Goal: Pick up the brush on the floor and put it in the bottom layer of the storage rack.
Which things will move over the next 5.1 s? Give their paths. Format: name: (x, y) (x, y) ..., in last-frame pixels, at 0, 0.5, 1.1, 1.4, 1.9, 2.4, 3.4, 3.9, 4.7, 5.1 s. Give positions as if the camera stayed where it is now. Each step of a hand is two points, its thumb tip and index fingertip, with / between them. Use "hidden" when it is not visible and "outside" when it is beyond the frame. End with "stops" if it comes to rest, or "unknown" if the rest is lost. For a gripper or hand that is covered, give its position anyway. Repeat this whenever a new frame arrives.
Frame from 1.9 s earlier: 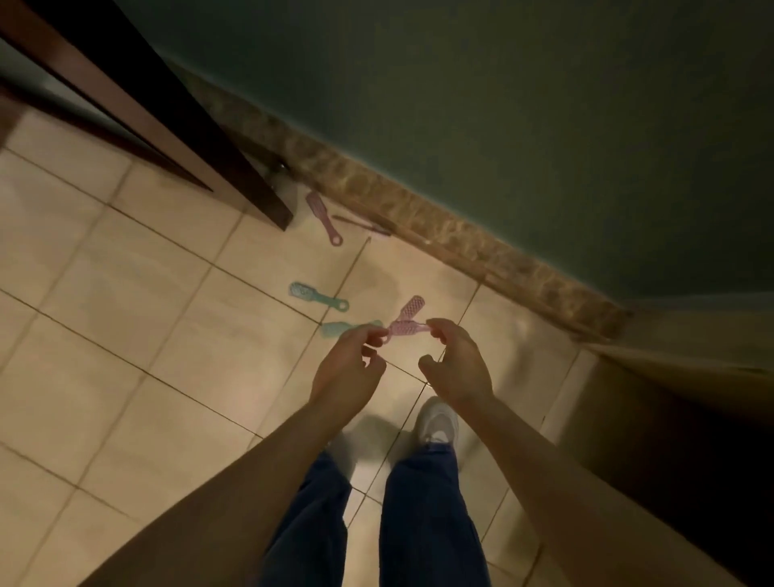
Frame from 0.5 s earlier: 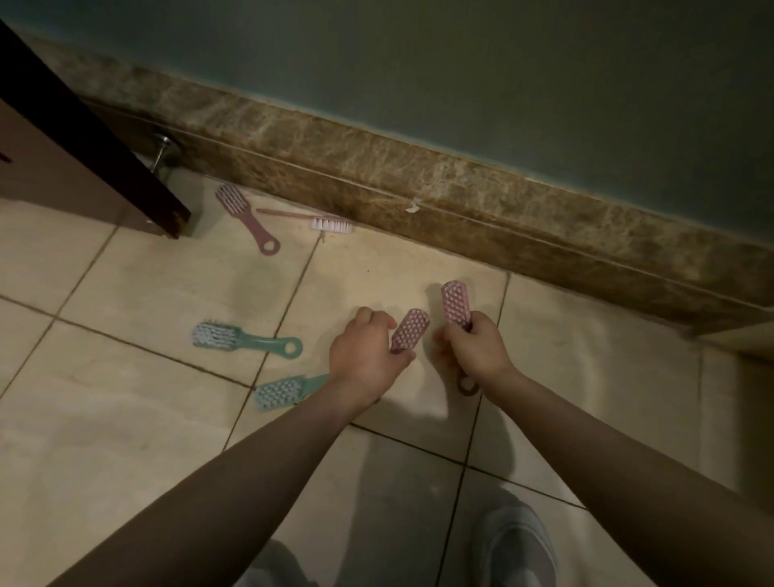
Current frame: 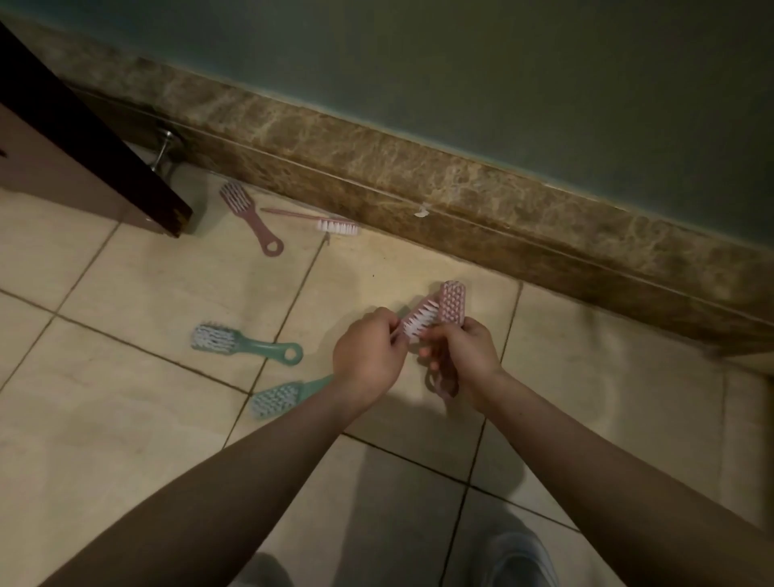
pink scrub brush: (450, 324) (434, 248) hidden hidden hidden hidden hidden hidden hidden hidden
pink scrub brush: (404, 332) (349, 256) hidden hidden hidden hidden hidden hidden hidden hidden
left hand: (404, 326)/(397, 327) (350, 244)/(348, 255) unknown
right hand: (434, 337)/(426, 332) (420, 255)/(421, 247) unknown

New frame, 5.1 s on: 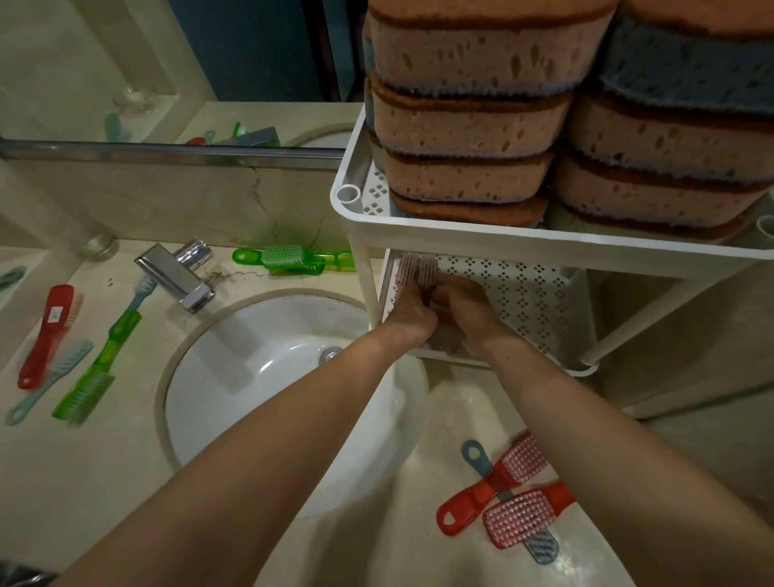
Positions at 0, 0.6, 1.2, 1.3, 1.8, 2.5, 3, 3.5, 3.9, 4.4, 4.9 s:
left hand: (422, 313)/(425, 283) (404, 342)/(428, 308) (231, 446)/(230, 414) (186, 480)/(181, 449) outside outside outside outside outside outside outside
right hand: (441, 300)/(420, 288) (447, 310)/(435, 297) (283, 413)/(271, 401) (240, 441)/(225, 431) outside outside outside outside outside outside outside

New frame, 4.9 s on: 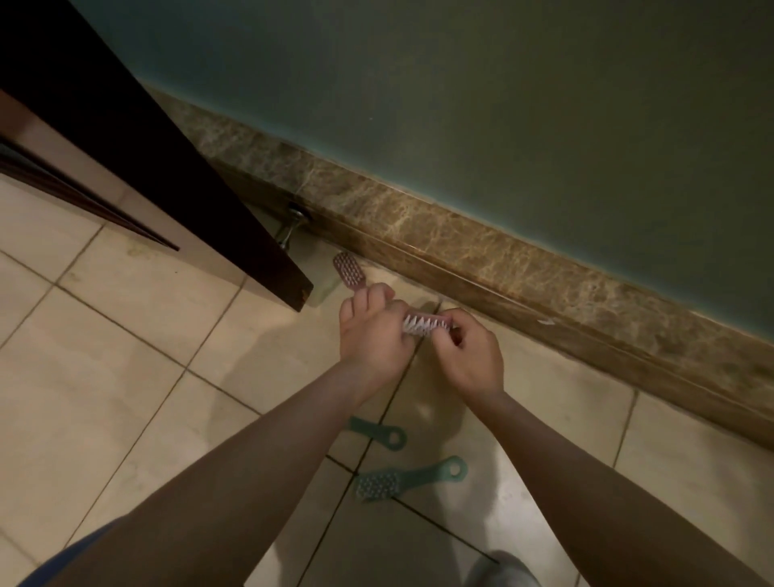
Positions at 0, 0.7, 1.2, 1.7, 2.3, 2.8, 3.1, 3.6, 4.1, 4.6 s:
pink scrub brush: (409, 322) (330, 340) (327, 342) (325, 372) hidden hidden hidden hidden hidden hidden
pink scrub brush: (358, 283) (358, 289) (351, 300) (376, 332) hidden hidden hidden hidden hidden hidden
left hand: (409, 327)/(410, 301) (338, 339)/(339, 352) (334, 340)/(331, 346) (337, 360)/(337, 369) unknown
right hand: (436, 327)/(431, 326) (366, 313)/(374, 307) (360, 324)/(376, 327) (383, 367)/(372, 386) unknown

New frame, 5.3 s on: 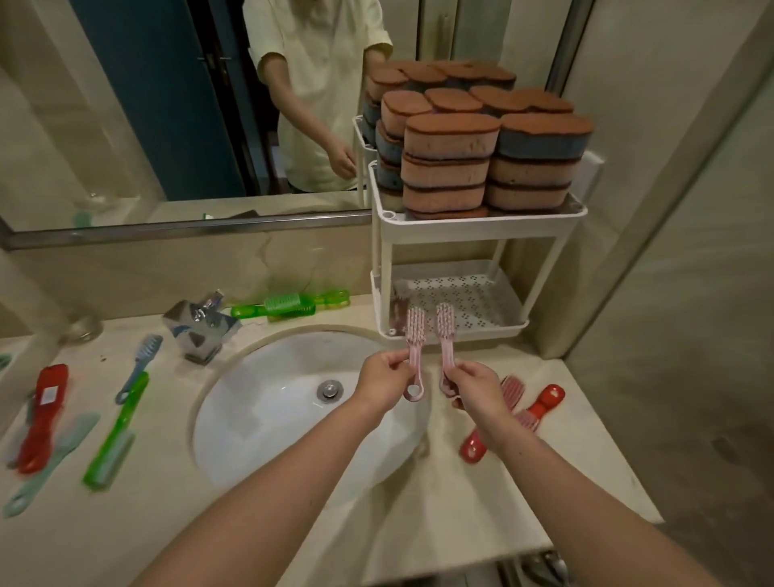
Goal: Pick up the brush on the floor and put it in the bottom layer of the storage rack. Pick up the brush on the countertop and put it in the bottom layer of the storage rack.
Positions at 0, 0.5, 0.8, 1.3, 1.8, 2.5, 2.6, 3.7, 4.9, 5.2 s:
pink scrub brush: (416, 349) (433, 299) (424, 300) (426, 299) (424, 297) (421, 300) (421, 300) hidden hidden hidden
pink scrub brush: (447, 346) (456, 296) (446, 297) (440, 300) (437, 299) (435, 299) (435, 299) hidden hidden hidden
left hand: (406, 370)/(424, 360) (437, 313)/(434, 311) (430, 303)/(431, 310) (432, 314)/(431, 313) (434, 321)/(423, 296) (414, 333)/(421, 316) (397, 346)/(408, 326) outside outside outside
right hand: (447, 372)/(441, 378) (455, 307)/(456, 314) (444, 310)/(449, 313) (441, 303)/(436, 309) (435, 317)/(428, 309) (438, 322)/(427, 310) (430, 324)/(420, 314) outside outside outside

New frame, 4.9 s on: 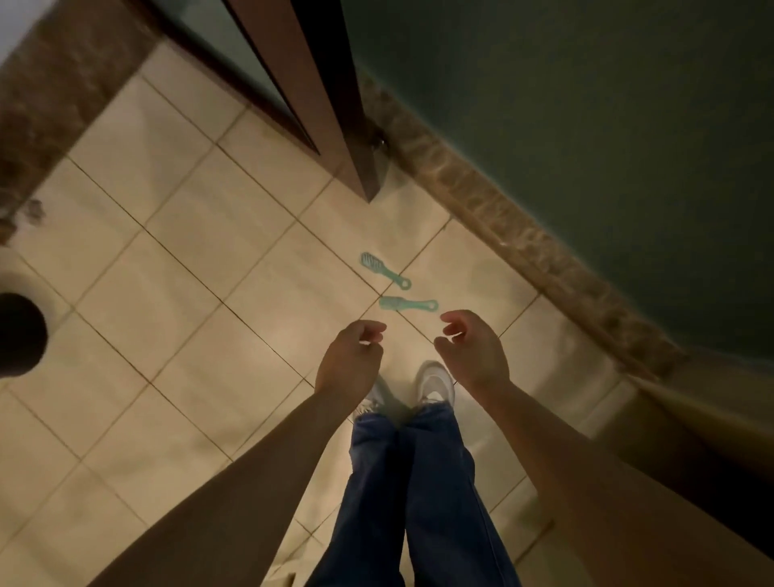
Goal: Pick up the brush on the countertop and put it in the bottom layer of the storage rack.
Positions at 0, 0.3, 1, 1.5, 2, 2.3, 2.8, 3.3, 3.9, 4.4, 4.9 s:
mint green scrub brush: (408, 304) (408, 304) (399, 304) (384, 302) (355, 291) (347, 299) (333, 328) (338, 380) hidden hidden hidden
mint green scrub brush: (385, 270) (385, 270) (385, 270) (385, 270) (381, 266) (378, 274) (380, 312) (440, 378) hidden hidden hidden
left hand: (372, 346)/(387, 327) (378, 324)/(383, 311) (374, 316)/(376, 300) (367, 294)/(372, 294) (342, 269)/(346, 273) (336, 275)/(341, 278) (323, 295)/(334, 304) (331, 292)/(357, 315) unknown
right hand: (439, 337)/(440, 317) (412, 320)/(417, 305) (397, 306)/(395, 295) (374, 299)/(380, 293) (371, 265)/(375, 254) (363, 270)/(368, 263) (364, 301)/(366, 302) (400, 332)/(406, 337) unknown

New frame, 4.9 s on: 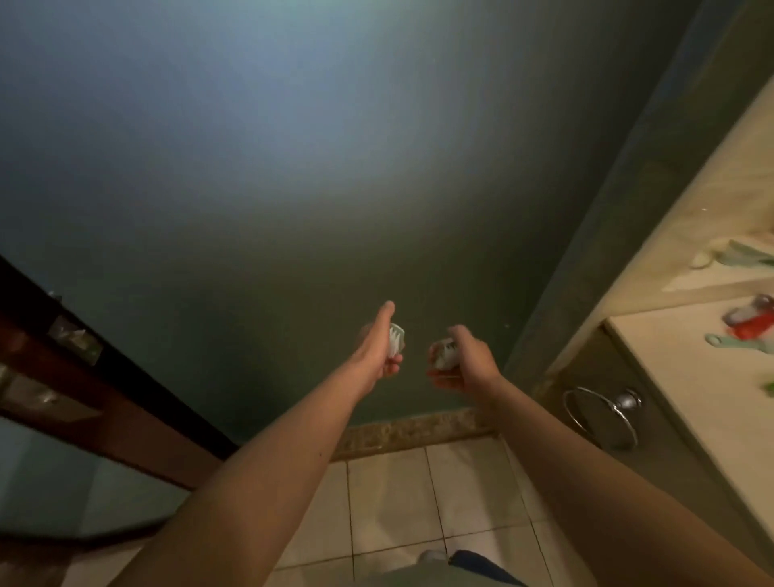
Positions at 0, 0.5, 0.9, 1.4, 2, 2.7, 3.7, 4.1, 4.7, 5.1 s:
mint green scrub brush: (394, 343) (529, 415) outside outside outside outside outside outside outside outside
mint green scrub brush: (446, 356) (599, 459) outside outside outside outside outside outside outside outside
left hand: (390, 305)/(401, 332) (542, 432)/(524, 358) outside outside outside outside outside outside outside outside
right hand: (445, 332)/(427, 348) (588, 460)/(680, 465) outside outside outside outside outside outside outside outside

